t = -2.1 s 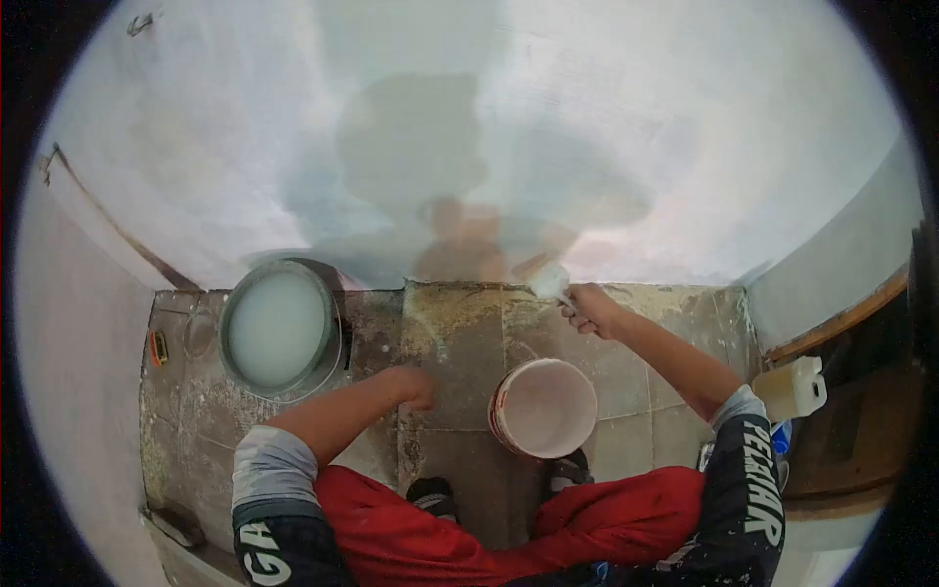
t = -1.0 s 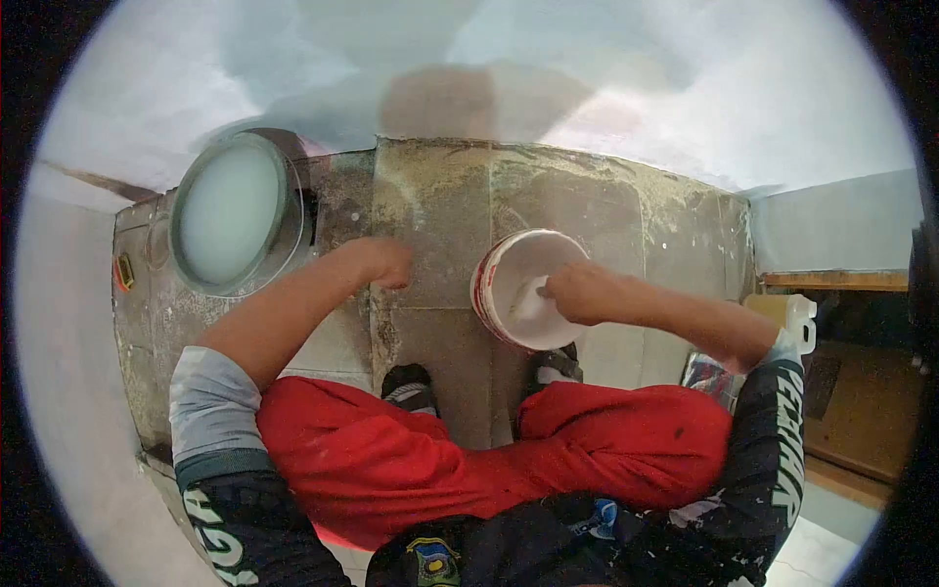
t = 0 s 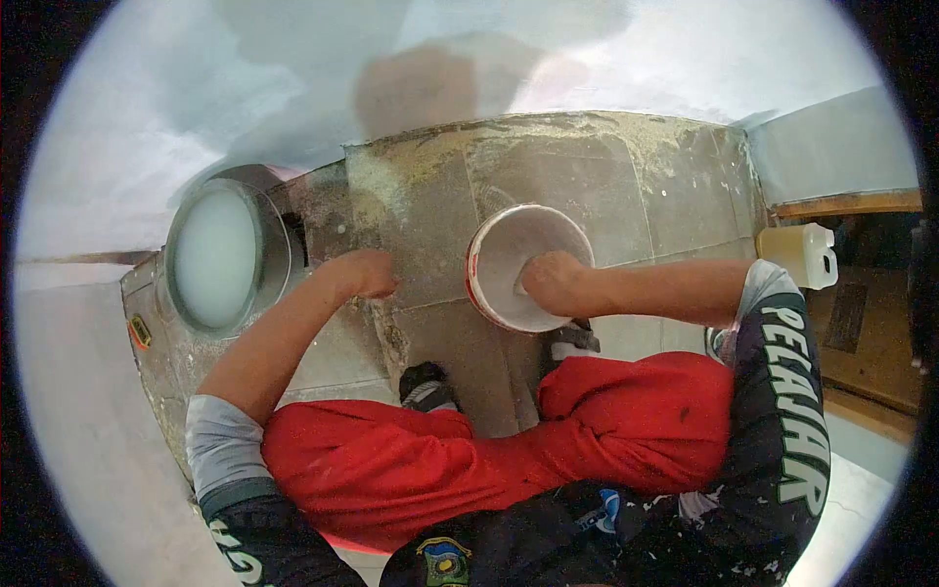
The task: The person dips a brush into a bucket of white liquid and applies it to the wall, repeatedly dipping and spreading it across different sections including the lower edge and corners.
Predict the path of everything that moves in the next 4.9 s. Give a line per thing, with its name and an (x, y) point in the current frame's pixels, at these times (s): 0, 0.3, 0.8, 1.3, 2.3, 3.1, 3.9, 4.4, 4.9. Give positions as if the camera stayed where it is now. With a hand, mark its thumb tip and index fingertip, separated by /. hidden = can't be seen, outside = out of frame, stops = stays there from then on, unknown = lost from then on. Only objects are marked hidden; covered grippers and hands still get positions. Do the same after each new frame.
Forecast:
wide paint brush: (524, 282) (521, 283) (522, 282) (541, 267) (594, 98) outside (392, 47) hidden outside
left hand: (393, 277)/(374, 280) (395, 280)/(373, 284) (392, 287)/(375, 286) (381, 319)/(361, 319) (373, 308)/(361, 303) (458, 291)/(461, 277) (433, 293)/(438, 278) (428, 300)/(430, 286) (417, 304)/(424, 296)
right hand: (544, 288)/(542, 285) (544, 290)/(543, 286) (541, 287)/(541, 284) (565, 259)/(567, 260) (635, 75)/(616, 104) outside (410, 55)/(403, 81) unknown

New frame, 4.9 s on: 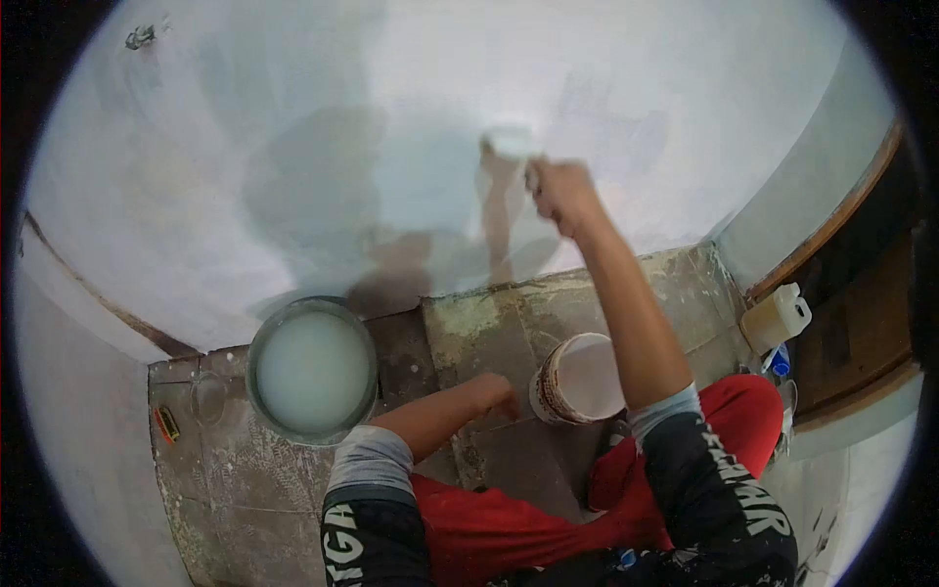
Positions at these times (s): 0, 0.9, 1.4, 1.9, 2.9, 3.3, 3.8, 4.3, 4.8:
wide paint brush: (518, 151) (547, 91) (520, 186) (572, 43) (498, 43) (461, 250) (440, 40) (447, 258) (401, 107)
right hand: (535, 158)/(531, 181) (557, 122)/(553, 120) (531, 197)/(527, 214) (592, 65)/(580, 69) (496, 66)/(488, 89) (467, 243)/(460, 262) (452, 67)/(441, 93) (449, 260)/(446, 275) (407, 127)/(403, 147)

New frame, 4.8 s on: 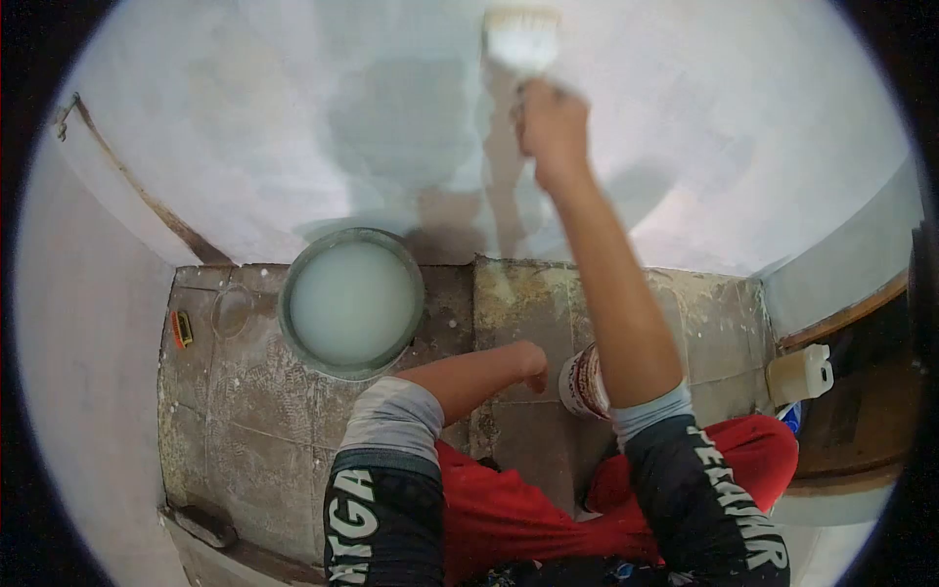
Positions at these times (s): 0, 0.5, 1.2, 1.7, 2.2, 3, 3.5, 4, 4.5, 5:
wide paint brush: (525, 56) (496, 174) (643, 243) (608, 372) (593, 361) (598, 364) (604, 363) stops
left hand: (536, 387)/(527, 381) (528, 392)/(528, 380) (569, 357)/(556, 365) (582, 350)/(568, 349) (578, 358)/(568, 350) (578, 359)/(566, 351) (587, 347)/(571, 352) stops
right hand: (529, 76)/(518, 95) (505, 175)/(498, 188) (671, 230)/(691, 243) (631, 373)/(631, 375) (605, 380)/(603, 382) (616, 371)/(613, 372) (629, 368)/(626, 370) (628, 374)/(624, 374) stops

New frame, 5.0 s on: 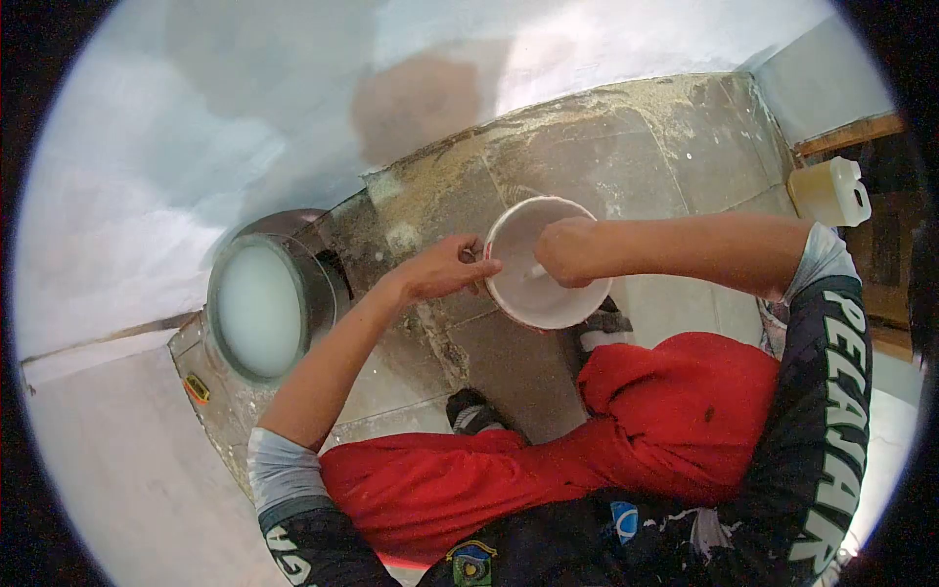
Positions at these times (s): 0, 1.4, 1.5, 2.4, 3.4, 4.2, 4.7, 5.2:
wide paint brush: (538, 270) (520, 253) (519, 252) (523, 255) (533, 269) (537, 289) stops
right hand: (577, 269)/(572, 267) (537, 272)/(539, 269) (539, 272)/(539, 267) (544, 282)/(547, 278) (544, 281)/(549, 278) (489, 249)/(502, 264) stops

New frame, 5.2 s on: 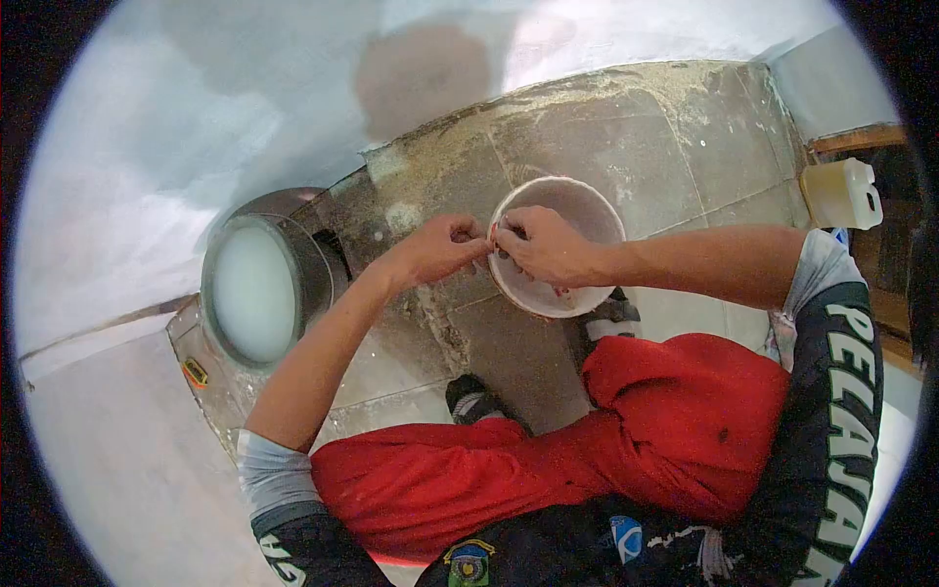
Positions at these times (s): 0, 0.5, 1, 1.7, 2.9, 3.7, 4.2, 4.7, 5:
right hand: (499, 230)/(506, 242) (496, 228)/(505, 239) (485, 225)/(506, 248) (482, 228)/(506, 240) (405, 214)/(418, 211) (492, 242)/(502, 256) (493, 243)/(496, 258) (488, 240)/(500, 254) (487, 237)/(506, 249)

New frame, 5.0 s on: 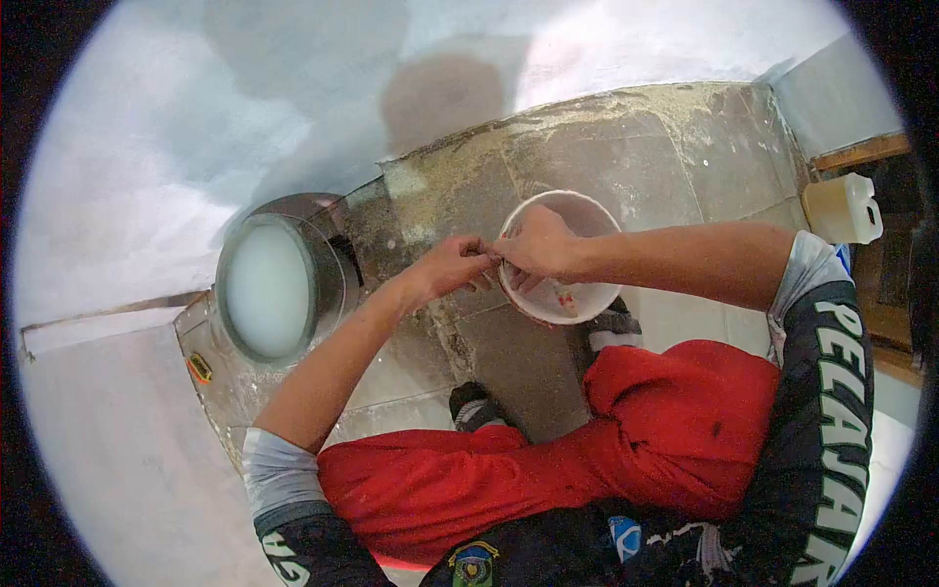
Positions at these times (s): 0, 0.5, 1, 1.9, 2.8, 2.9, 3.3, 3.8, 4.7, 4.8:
left hand: (496, 257)/(495, 258) (497, 254)/(494, 261) (498, 258)/(496, 260) (500, 259)/(495, 262) (499, 256)/(495, 261) (499, 256)/(496, 261) (498, 257)/(495, 261) (498, 259)/(496, 262) (509, 237)/(487, 239) (510, 239)/(488, 243)
right hand: (497, 244)/(514, 257) (500, 244)/(509, 255) (503, 254)/(510, 268) (536, 237)/(544, 240) (513, 227)/(519, 239) (511, 226)/(515, 240) (512, 227)/(516, 242) (515, 220)/(533, 220) (527, 255)/(535, 248) (520, 250)/(528, 244)

